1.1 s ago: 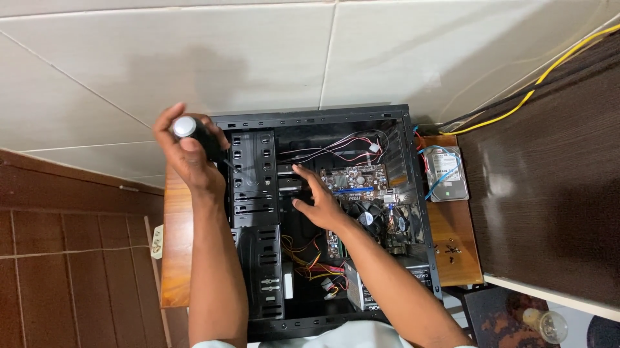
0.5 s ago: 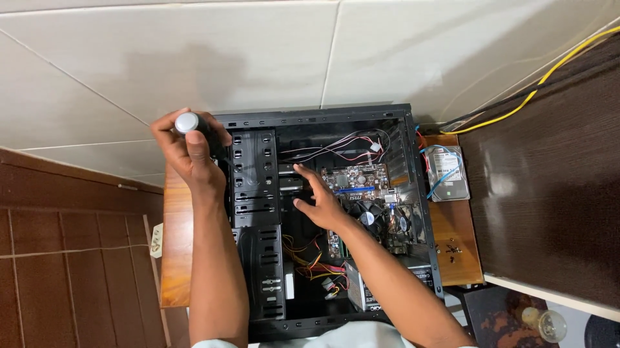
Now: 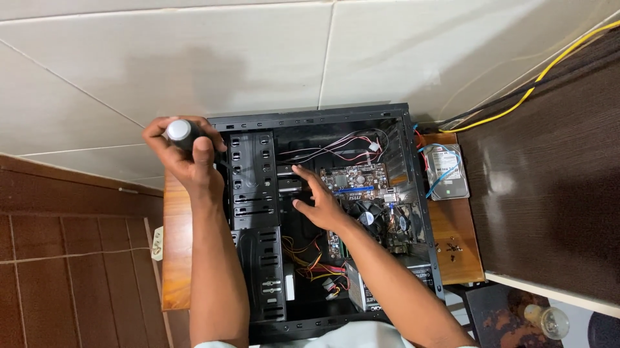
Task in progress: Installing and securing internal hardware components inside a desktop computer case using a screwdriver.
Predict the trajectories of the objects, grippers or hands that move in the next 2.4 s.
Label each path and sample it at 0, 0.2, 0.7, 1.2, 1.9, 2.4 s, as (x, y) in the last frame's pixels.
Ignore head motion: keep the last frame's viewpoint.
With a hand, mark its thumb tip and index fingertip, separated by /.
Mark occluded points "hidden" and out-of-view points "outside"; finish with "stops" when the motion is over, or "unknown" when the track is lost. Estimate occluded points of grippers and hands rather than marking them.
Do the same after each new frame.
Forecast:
left hand: (205, 139)/(174, 121) (199, 135)/(176, 120) (172, 141)/(196, 112) (188, 137)/(167, 121) (167, 144)/(169, 106) (192, 134)/(175, 125)

